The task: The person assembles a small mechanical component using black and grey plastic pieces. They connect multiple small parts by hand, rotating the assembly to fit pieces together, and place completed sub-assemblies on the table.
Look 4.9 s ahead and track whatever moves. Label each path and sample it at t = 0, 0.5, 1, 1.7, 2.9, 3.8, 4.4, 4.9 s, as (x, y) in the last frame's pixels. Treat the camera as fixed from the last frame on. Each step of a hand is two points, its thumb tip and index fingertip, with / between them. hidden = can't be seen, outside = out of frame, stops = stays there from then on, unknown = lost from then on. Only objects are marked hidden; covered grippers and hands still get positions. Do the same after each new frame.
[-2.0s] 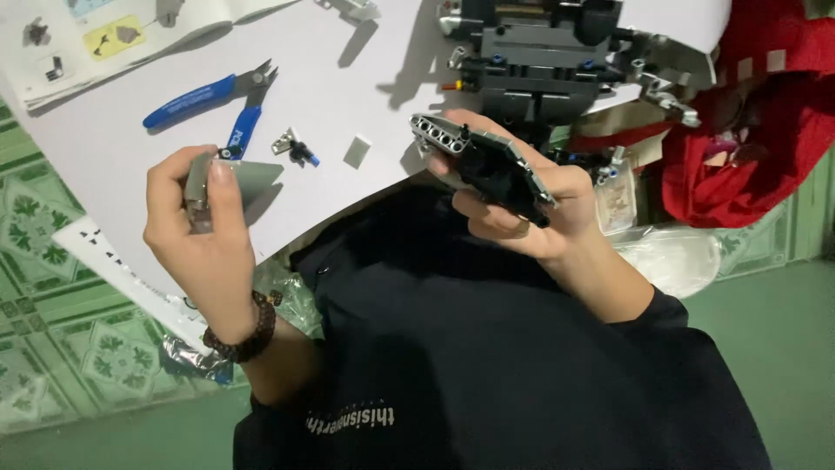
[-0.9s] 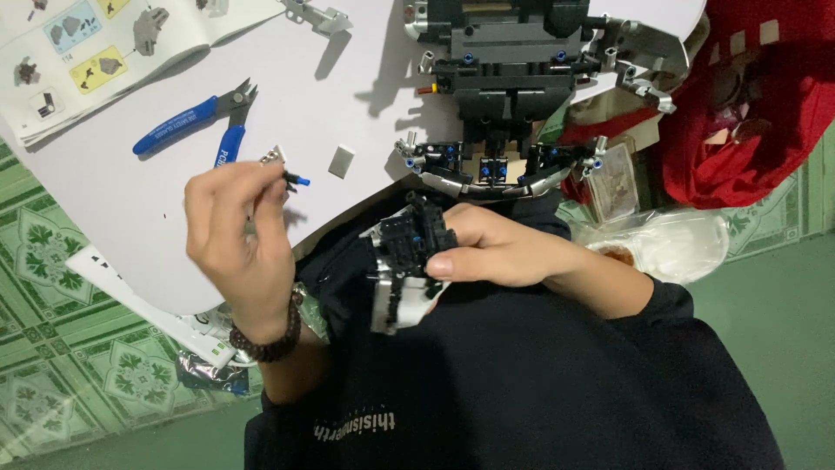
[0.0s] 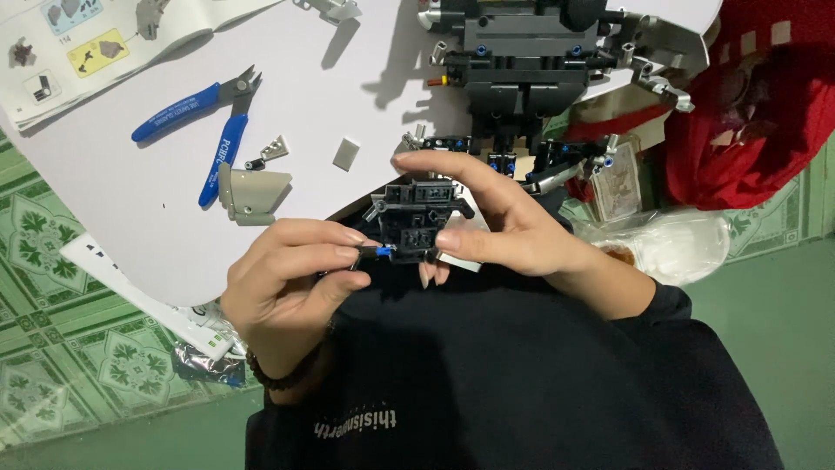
black and grey brick sub-assembly: (417, 222) (425, 219) (426, 217) (433, 220) (440, 226) (435, 229) (435, 215) (432, 214)
black connector with blue pin: (374, 252) (386, 247) (332, 242) (244, 196) (402, 273) (402, 238) hidden hidden
left hand: (369, 275)/(351, 254) (373, 255)/(361, 254) (316, 253)/(303, 243) (223, 194)/(231, 185) (409, 306)/(384, 267) (386, 238)/(383, 227) (393, 225)/(397, 227) (376, 219)/(385, 212)
right hand: (440, 233)/(409, 161) (443, 230)/(410, 172) (452, 238)/(411, 164) (450, 241)/(426, 177) (463, 241)/(420, 197) (450, 223)/(406, 190) (441, 249)/(436, 154) (428, 256)/(421, 160)

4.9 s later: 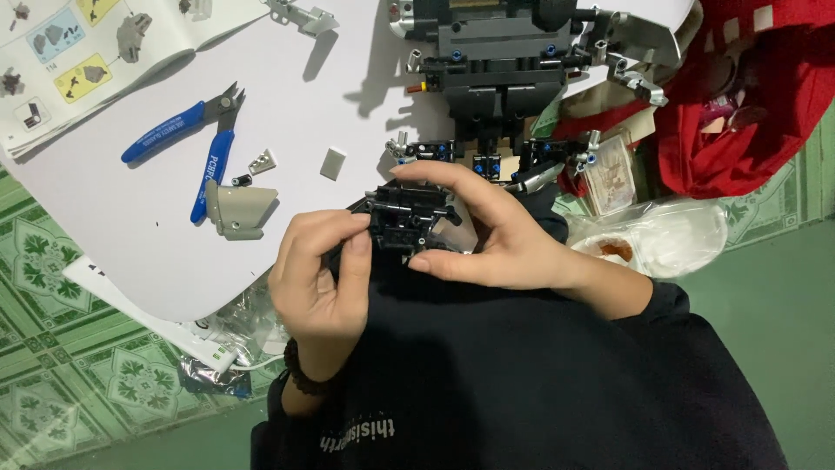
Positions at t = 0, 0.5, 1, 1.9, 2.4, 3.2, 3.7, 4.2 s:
black and grey brick sub-assembly: (411, 219) (411, 221) (412, 224) (414, 226) (423, 205) (425, 197) (426, 201) (428, 215)
left hand: (355, 228)/(364, 220) (359, 228)/(366, 218) (360, 230)/(367, 228) (378, 238)/(371, 236) (387, 241)/(387, 241) (416, 254)/(406, 243) (411, 259)/(408, 244) (395, 275)/(401, 265)
right hand: (410, 261)/(397, 167) (410, 258)/(397, 162) (421, 259)/(410, 175) (432, 231)/(403, 166) (459, 191)/(464, 135) (440, 249)/(457, 162) (436, 255)/(445, 169) (431, 283)/(418, 212)

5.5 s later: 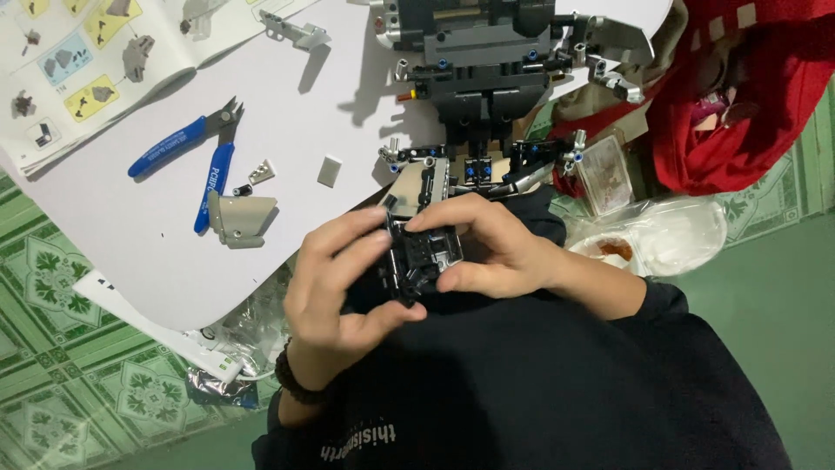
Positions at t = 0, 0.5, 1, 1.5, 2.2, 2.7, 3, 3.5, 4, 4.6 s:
black and grey brick sub-assembly: (420, 242) (413, 241) (415, 262) (401, 244) (391, 234) (387, 215) (392, 220) (398, 253) (394, 271) (395, 276)
black connector with blue pin: hidden hidden hidden hidden (393, 272) (394, 277) (394, 280) (395, 286) (394, 289) (383, 289)
left hand: (421, 312)/(382, 237) (402, 301)/(394, 259) (410, 295)/(401, 263) (394, 283)/(379, 262) (388, 287)/(388, 286) (378, 236)/(380, 235) (392, 260)/(385, 230) (386, 280)/(389, 257) (378, 288)/(380, 269) (352, 281)/(373, 282)
right hand: (444, 285)/(420, 222) (433, 273)/(405, 229) (451, 275)/(408, 247) (427, 258)/(411, 244) (406, 258)/(397, 247) (401, 245)/(390, 237) (419, 253)/(396, 235) (411, 277)/(399, 265) (425, 290)/(408, 278) (416, 277)/(400, 277)

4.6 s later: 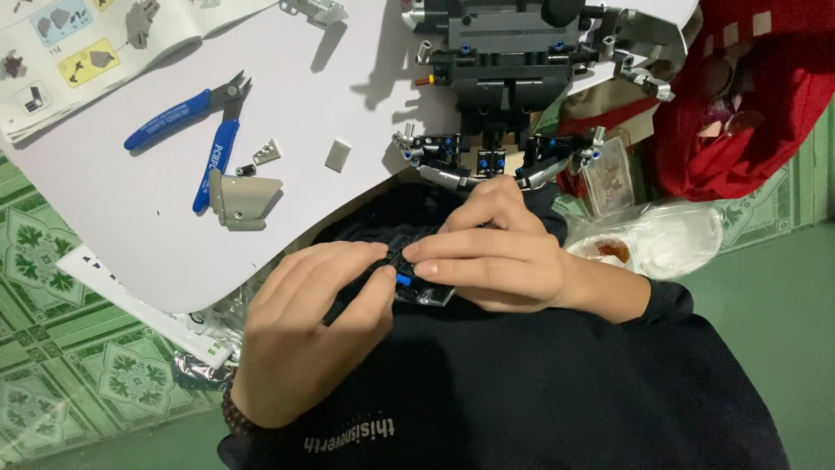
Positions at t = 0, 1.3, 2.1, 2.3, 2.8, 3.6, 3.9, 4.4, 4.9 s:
black and grey brick sub-assembly: (415, 265) (430, 265) (429, 253) (436, 256) (441, 260) (434, 248) (436, 271) (431, 256) (432, 249)
black connector with blue pin: (402, 278) hidden hidden hidden hidden (345, 244) (421, 294) hidden hidden
black stepped plate piece: hidden hidden hidden (410, 261) (382, 221) (320, 127) stops
left hand: (368, 268)/(393, 270) (415, 293)/(406, 259) (407, 289)/(385, 252) (399, 276)/(392, 251) (357, 250)/(356, 232) (333, 243)/(328, 241) (420, 323)/(405, 281) (418, 293)/(387, 254) (399, 267)/(409, 250)
right hand: (437, 266)/(421, 266) (461, 289)/(454, 296) (442, 289)/(435, 296) (442, 282)/(430, 299) (445, 280)/(442, 310) (457, 256)/(455, 261) (454, 267)/(451, 281) (449, 258)/(441, 279) (446, 269)/(438, 281)

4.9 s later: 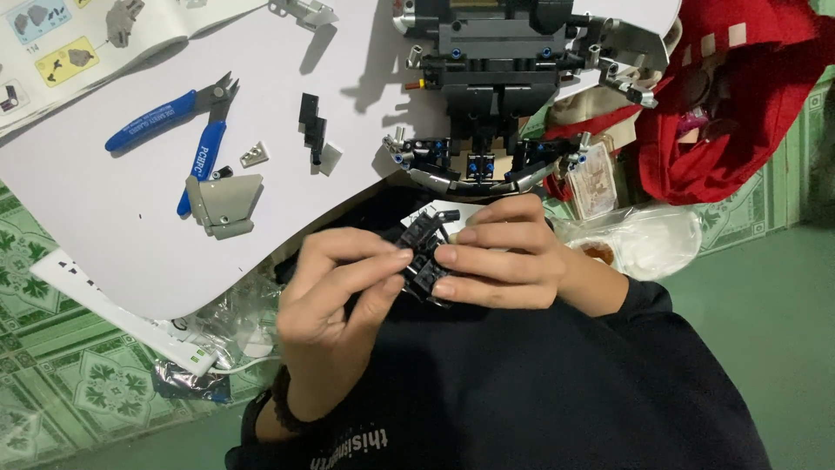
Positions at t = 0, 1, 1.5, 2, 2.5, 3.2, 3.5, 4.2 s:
black and grey brick sub-assembly: (428, 252) (430, 241) (435, 231) (452, 235) (474, 300) (482, 324) (491, 338) (491, 322)
left hand: (395, 270)/(405, 253) (414, 257)/(408, 234) (437, 268)/(411, 228) (445, 297)/(422, 220) (434, 305)/(454, 309) (442, 332)/(452, 333) (445, 345)/(463, 346) (462, 343)/(470, 341)
right hand: (441, 272)/(434, 284) (444, 258)/(435, 265) (452, 244)/(442, 259) (483, 246)/(463, 257) (484, 297)/(497, 302) (503, 301)/(491, 304) (503, 319)/(499, 313) (518, 324)/(500, 299)

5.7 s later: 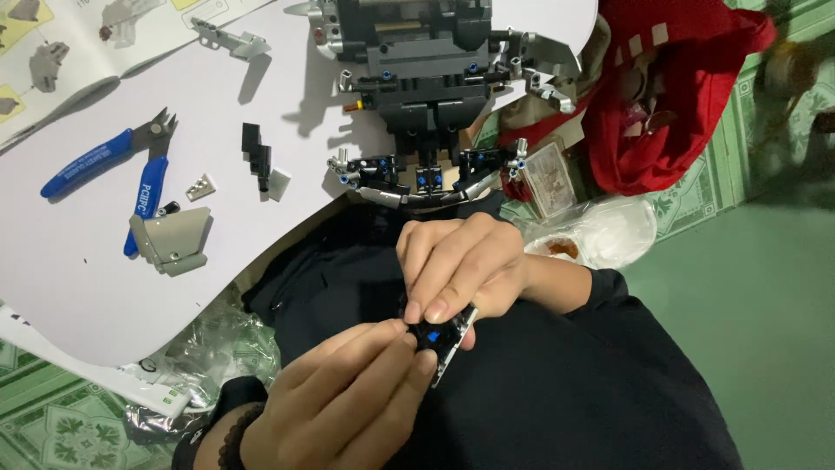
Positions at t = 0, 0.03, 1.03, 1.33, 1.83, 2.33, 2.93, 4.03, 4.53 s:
black and grey brick sub-assembly: (441, 337) (440, 337) (426, 343) (422, 312) (391, 262) (350, 230) (368, 215) (377, 207) (372, 220)
left hand: (433, 377)/(433, 365) (434, 377)/(434, 364) (396, 366)/(398, 350) (422, 353)/(406, 325) (399, 363)/(334, 272) (311, 281)/(266, 238) (321, 274)/(324, 232) (339, 259)/(344, 245) (327, 245)/(352, 256)
right hand: (461, 344)/(429, 320) (461, 343)/(428, 320) (446, 347)/(411, 321) (441, 340)/(423, 313) (413, 293)/(418, 316) (442, 272)/(461, 237) (399, 232)/(382, 205) (410, 230)/(403, 201) (380, 241)/(375, 213)

